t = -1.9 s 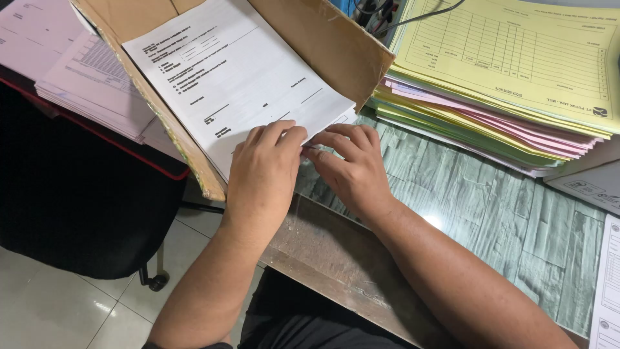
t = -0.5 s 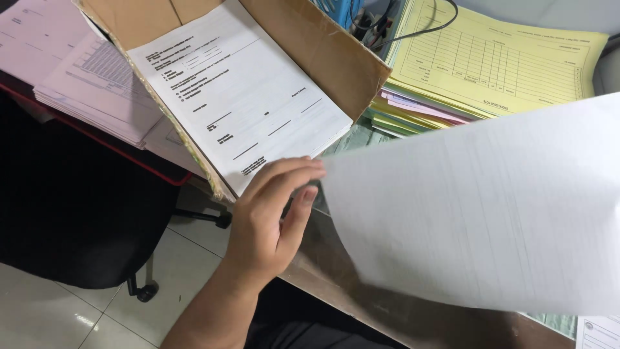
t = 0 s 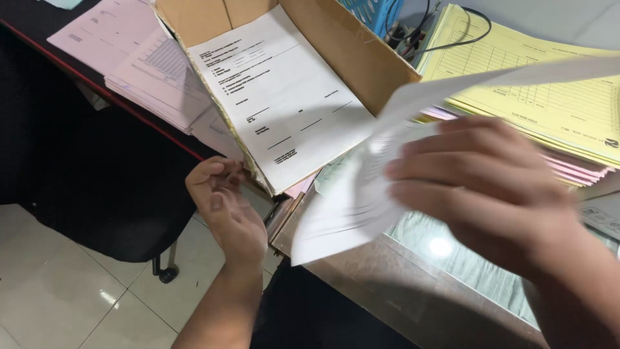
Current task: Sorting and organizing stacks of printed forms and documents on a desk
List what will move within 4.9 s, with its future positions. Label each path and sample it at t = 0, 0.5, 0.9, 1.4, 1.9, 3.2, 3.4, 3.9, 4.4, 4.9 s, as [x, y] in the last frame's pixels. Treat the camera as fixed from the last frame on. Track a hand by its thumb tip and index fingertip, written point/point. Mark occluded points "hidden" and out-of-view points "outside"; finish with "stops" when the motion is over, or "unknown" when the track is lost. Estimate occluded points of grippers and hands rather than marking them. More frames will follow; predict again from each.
white sheet with two printed tables: [363, 179] [312, 121] [278, 101] [280, 101] [281, 99] [279, 98] [279, 97] [281, 100] stops
left hand: [219, 194]/[223, 172] [228, 195]/[233, 161] [254, 207]/[233, 153] [301, 186]/[235, 151] [308, 180]/[231, 153] [307, 194]/[225, 140] [310, 196]/[230, 143] [306, 183]/[234, 141] [302, 178]/[232, 143] [304, 175]/[232, 140]
right hand: [444, 200]/[432, 200] [384, 121]/[362, 122] [339, 138]/[335, 136] [404, 115]/[424, 73] [398, 121]/[402, 81] [389, 128]/[373, 91] [388, 126]/[371, 93] [376, 143]/[366, 101] [368, 141]/[361, 105] [364, 141]/[361, 108]

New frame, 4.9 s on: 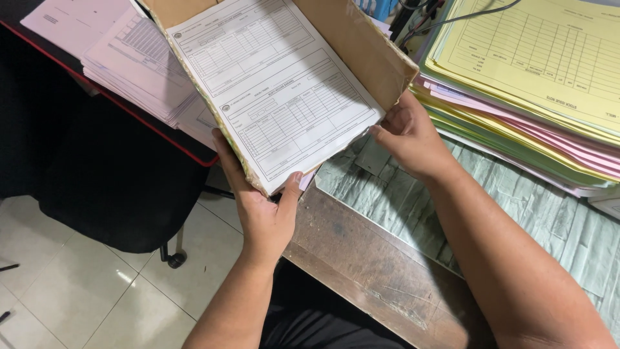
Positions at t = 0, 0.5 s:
white sheet with two printed tables: [273, 91] [285, 86]
left hand: [302, 172]/[219, 136] [358, 240]/[334, 218]
right hand: [371, 130]/[367, 92] [423, 181]/[414, 127]

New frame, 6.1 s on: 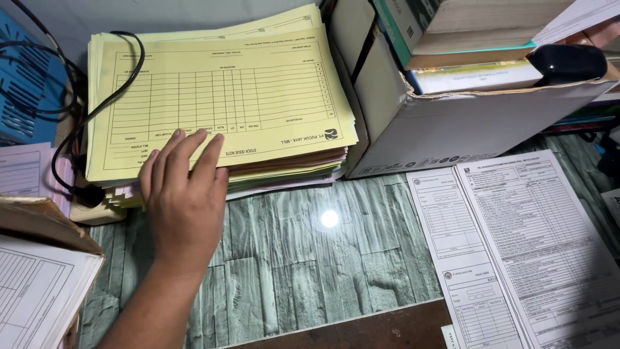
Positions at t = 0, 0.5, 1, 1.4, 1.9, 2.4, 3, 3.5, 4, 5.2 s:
stack of white checklist forms: [547, 252] [547, 252] [547, 252] [547, 252] [557, 260] [558, 259] [338, 329] [316, 312] [353, 333] outside
left hand: [220, 170]/[220, 140] [226, 165]/[215, 140] [251, 177]/[207, 130] [287, 216]/[260, 170] [289, 232]/[279, 192] [289, 235]/[288, 205] [273, 298]/[278, 269] outside outside outside/[230, 341]

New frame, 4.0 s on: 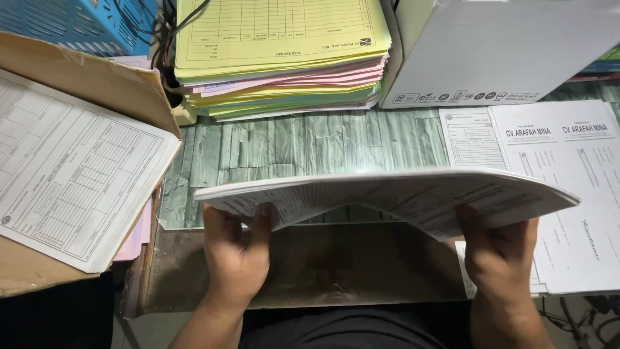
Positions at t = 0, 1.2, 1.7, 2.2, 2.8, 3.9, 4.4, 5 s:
stack of white checklist forms: [378, 196] [348, 234] [356, 230] [329, 230] [345, 226] [327, 234] [335, 224] [373, 197]
left hand: [267, 213]/[240, 191] [273, 240]/[276, 210] [275, 256]/[279, 218] [258, 231]/[244, 200] [277, 251]/[270, 217] [257, 217]/[254, 189] [256, 220]/[235, 187] [243, 240]/[218, 191]
right hand: [464, 210]/[503, 182] [428, 232]/[431, 195] [432, 237]/[441, 192] [416, 277]/[396, 260] [425, 257]/[421, 196] [425, 275]/[389, 246] [424, 232]/[438, 178] [485, 226]/[536, 177]

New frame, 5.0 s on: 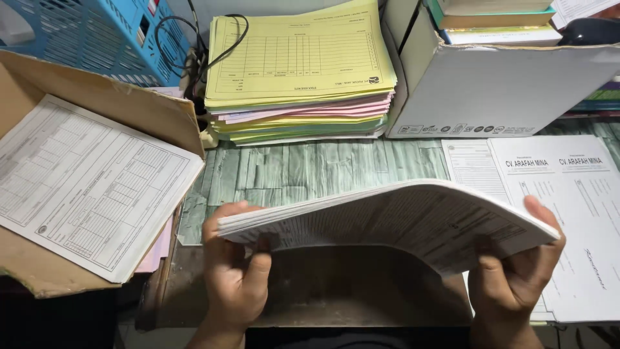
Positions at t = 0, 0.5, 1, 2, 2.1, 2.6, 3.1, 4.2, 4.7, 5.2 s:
stack of white checklist forms: [383, 218] [386, 198] [370, 196] [375, 198] [373, 213] [336, 178] [362, 168] [396, 226] [380, 264] [368, 230]
left hand: [265, 253]/[242, 208] [274, 221]/[275, 213] [266, 224]/[245, 211] [276, 211]/[270, 192] [270, 211]/[268, 189] [283, 214]/[236, 181] [293, 226]/[250, 207] [309, 243]/[201, 206] [253, 257]/[248, 253] [238, 261]/[229, 243]
right hand: [487, 249]/[532, 204] [481, 227]/[509, 202] [468, 230]/[497, 205] [461, 224]/[480, 198] [464, 228]/[474, 199] [410, 238]/[405, 222] [434, 235]/[437, 216] [506, 242]/[482, 208] [488, 269]/[497, 233] [469, 243]/[469, 217]

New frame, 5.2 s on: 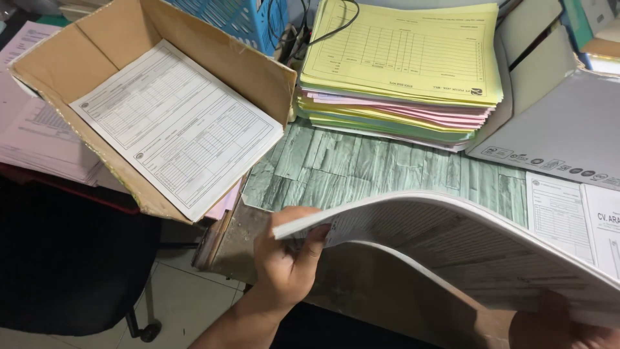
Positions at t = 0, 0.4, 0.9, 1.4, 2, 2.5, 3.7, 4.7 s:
open cardboard box: [165, 111] [165, 111] [165, 111] [165, 111] [165, 111] [165, 111] [182, 114] [182, 107]
stack of white checklist forms: [446, 242] [449, 238] [455, 227] [438, 222] [393, 231] hidden [181, 138] [168, 122]
left hand: [322, 234]/[314, 215] [322, 222]/[310, 193] [322, 199]/[326, 190] [304, 197]/[306, 202] [276, 193]/[289, 179] [246, 216]/[277, 239] [148, 221]/[109, 185] [212, 195]/[108, 173]
right hand: [546, 287]/[552, 260] [517, 281]/[570, 258] [513, 279]/[556, 246] [550, 278]/[565, 252] [489, 281]/[490, 239] unknown

